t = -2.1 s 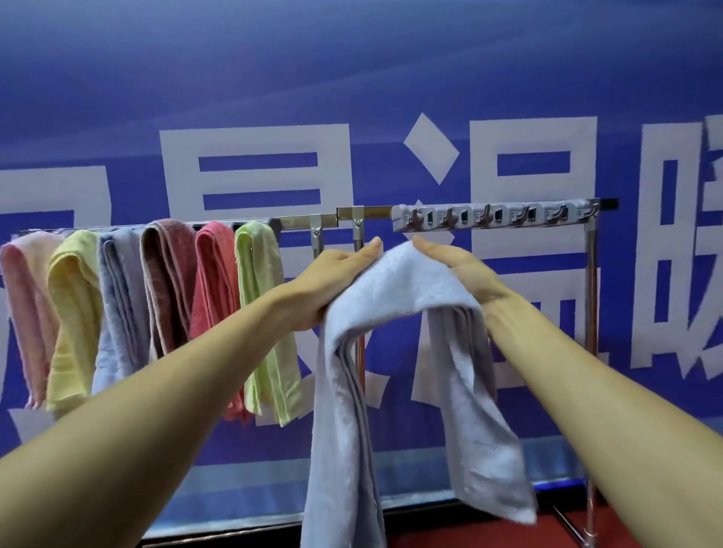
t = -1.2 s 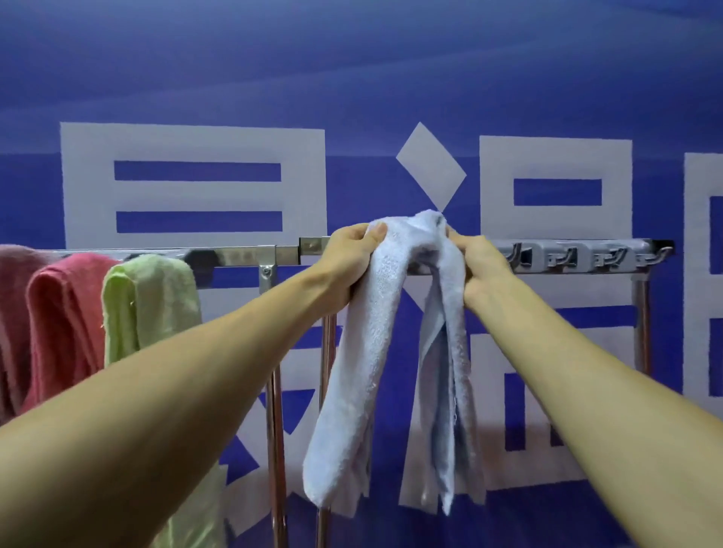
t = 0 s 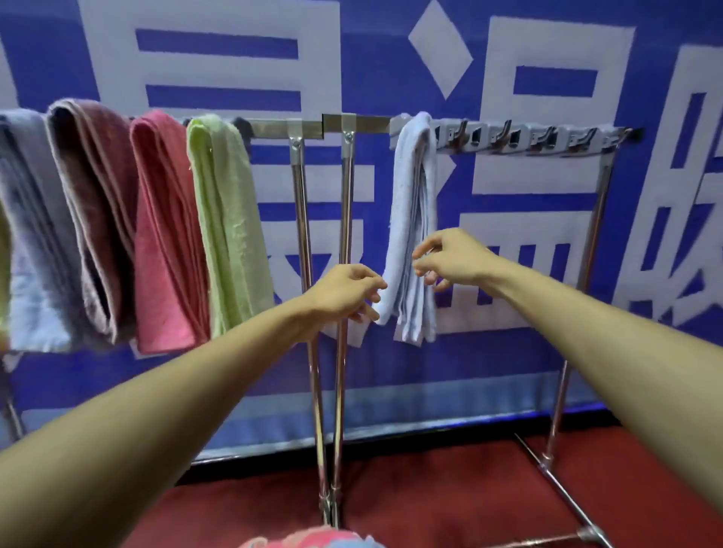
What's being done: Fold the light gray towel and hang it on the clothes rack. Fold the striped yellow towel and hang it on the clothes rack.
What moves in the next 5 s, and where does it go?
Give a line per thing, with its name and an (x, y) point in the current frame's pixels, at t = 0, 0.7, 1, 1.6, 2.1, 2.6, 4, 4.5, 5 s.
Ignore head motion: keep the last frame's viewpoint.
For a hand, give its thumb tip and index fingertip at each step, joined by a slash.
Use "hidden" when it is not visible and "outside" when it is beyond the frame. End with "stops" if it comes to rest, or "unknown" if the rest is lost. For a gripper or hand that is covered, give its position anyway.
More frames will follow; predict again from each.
left hand: (379, 280)/(387, 290) outside outside outside/(338, 533) (302, 504)/(297, 515) (286, 456)/(290, 470) (240, 426)/(255, 437) (194, 442)/(196, 437) (285, 450)/(283, 456)
right hand: (422, 266)/(414, 266) (397, 535)/(397, 546) outside outside (323, 490)/(326, 475) (336, 480)/(356, 476) (327, 516)/(337, 509) (356, 532)/(357, 538) (324, 467)/(322, 475)

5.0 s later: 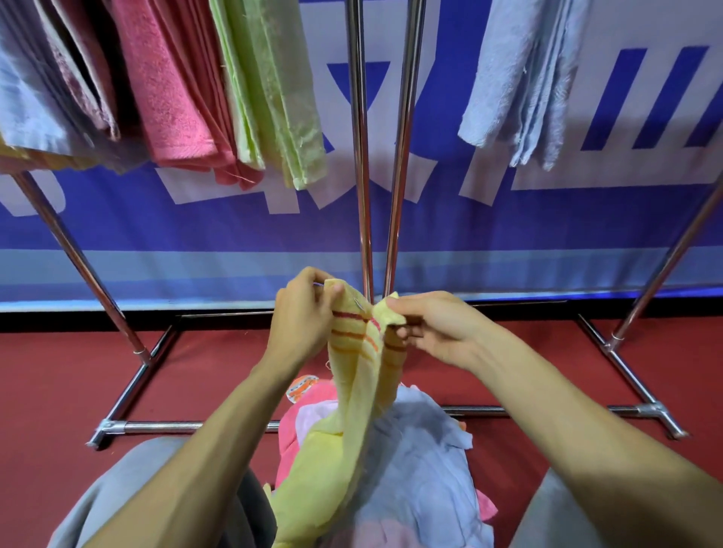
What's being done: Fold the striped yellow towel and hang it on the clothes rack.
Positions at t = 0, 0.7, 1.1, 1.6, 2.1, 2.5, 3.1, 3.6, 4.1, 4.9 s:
striped yellow towel: (348, 412) (351, 429) (347, 416) (343, 403) (320, 390) (329, 390) (343, 283) (396, 119) (407, 86) (392, 109)
left hand: (335, 280)/(333, 287) (392, 327)/(387, 304) (373, 293)/(373, 302) (343, 282)/(348, 291) (278, 258)/(288, 266) (289, 260)/(298, 263) outside unknown
right hand: (381, 303)/(379, 310) (384, 306)/(384, 309) (416, 274)/(418, 299) (367, 291)/(369, 348) (376, 300)/(394, 319) (409, 289)/(408, 282) outside unknown

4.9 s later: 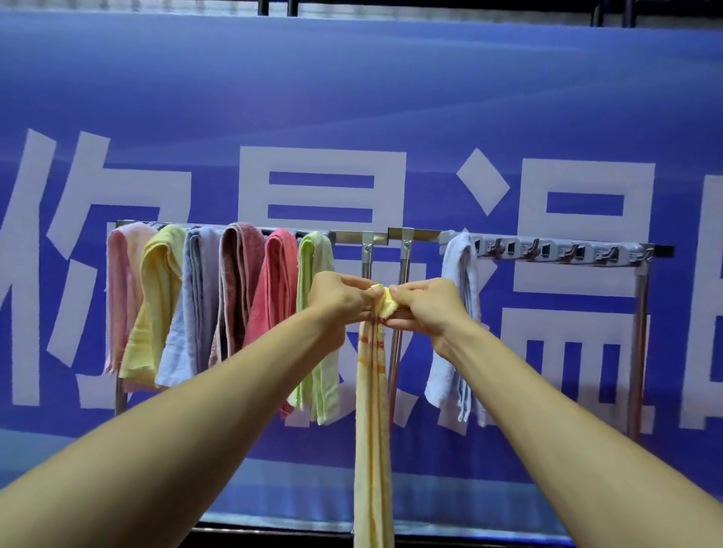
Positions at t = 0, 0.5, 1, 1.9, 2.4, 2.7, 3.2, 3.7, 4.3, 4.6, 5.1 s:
striped yellow towel: (374, 429) (381, 424) (380, 425) (387, 445) (437, 459) (462, 443) (475, 438) (512, 394) (521, 371) (512, 313) (481, 315)
left hand: (381, 292)/(376, 289) (345, 297)/(357, 242) (373, 276)/(378, 281) (371, 258)/(361, 259) (370, 343)/(399, 376) (452, 414)/(460, 423) (487, 342)/(498, 352) (528, 298)/(525, 323) (513, 307)/(523, 318) (499, 238)/(507, 248) (478, 250)/(473, 251)
right hand: (388, 291)/(385, 295) (394, 274)/(390, 281) (398, 246)/(386, 243) (391, 342)/(384, 359) (422, 325)/(426, 331) (466, 314)/(470, 307) (510, 360)/(516, 361) (520, 303)/(486, 317) (559, 286)/(571, 293) (544, 262)/(556, 262) (506, 267)/(511, 274)

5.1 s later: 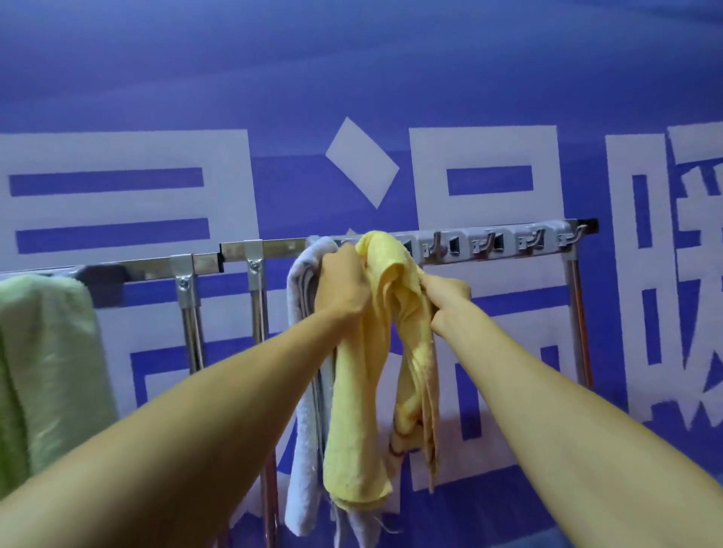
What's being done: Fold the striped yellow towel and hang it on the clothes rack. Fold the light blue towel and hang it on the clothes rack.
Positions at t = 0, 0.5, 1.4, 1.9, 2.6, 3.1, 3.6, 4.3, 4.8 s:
striped yellow towel: (378, 362) (411, 373) outside stops
left hand: (357, 260)/(353, 261) (366, 300)/(375, 311) outside outside outside outside outside outside outside
right hand: (404, 279)/(414, 287) (408, 303)/(406, 305) outside outside outside outside outside outside outside

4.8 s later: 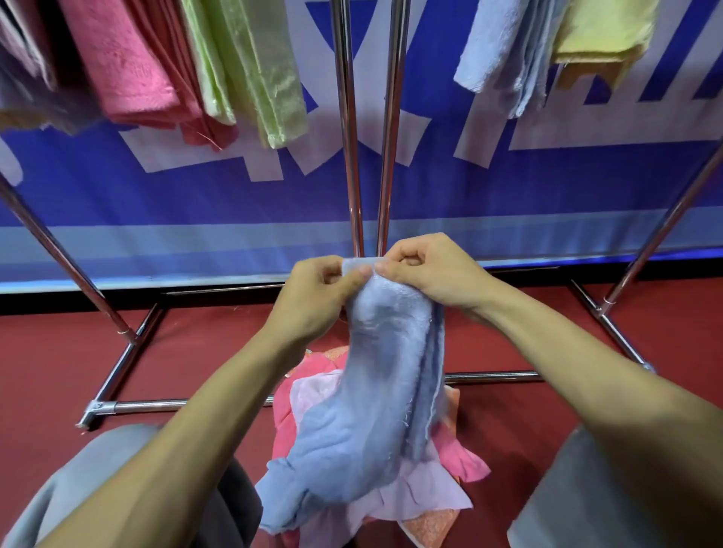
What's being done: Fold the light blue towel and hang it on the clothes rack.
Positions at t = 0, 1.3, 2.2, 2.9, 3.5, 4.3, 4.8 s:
light blue towel: (367, 401) (325, 380) (353, 393) (321, 382) (326, 377) (313, 245) hidden
left hand: (369, 266)/(367, 286) (309, 250)/(333, 249) (359, 257)/(363, 257) (293, 239)/(312, 237) (271, 240)/(277, 232) outside unknown
right hand: (373, 265)/(383, 280) (357, 263)/(360, 265) (368, 256)/(363, 262) (330, 309)/(356, 311) (376, 280)/(389, 280) outside unknown

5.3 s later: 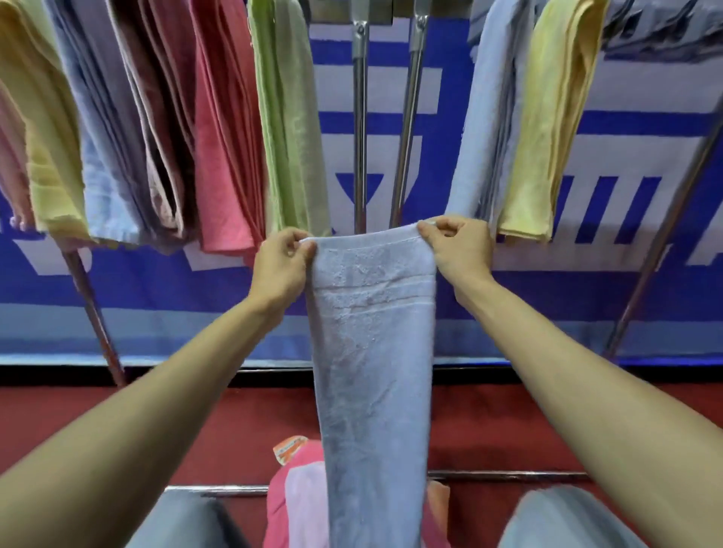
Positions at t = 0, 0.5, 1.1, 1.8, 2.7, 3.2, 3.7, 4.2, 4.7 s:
light blue towel: (374, 395) (369, 465) (371, 485) (374, 479) (383, 400) (399, 296) (381, 317) (378, 322) (411, 322)
left hand: (311, 240)/(318, 246) (337, 351)/(338, 351) (369, 373)/(367, 368) (345, 379)/(336, 342) (382, 257)/(377, 274) (385, 72)/(396, 94) (383, 79)/(384, 119) (333, 73)/(326, 89) (285, 201)/(303, 186)
right hand: (417, 223)/(416, 227) (392, 349)/(391, 351) (375, 372)/(367, 375) (383, 364)/(374, 359) (411, 234)/(402, 227) (443, 49)/(428, 42) (428, 78)/(432, 73) (387, 239)/(384, 263) (404, 246)/(401, 249)

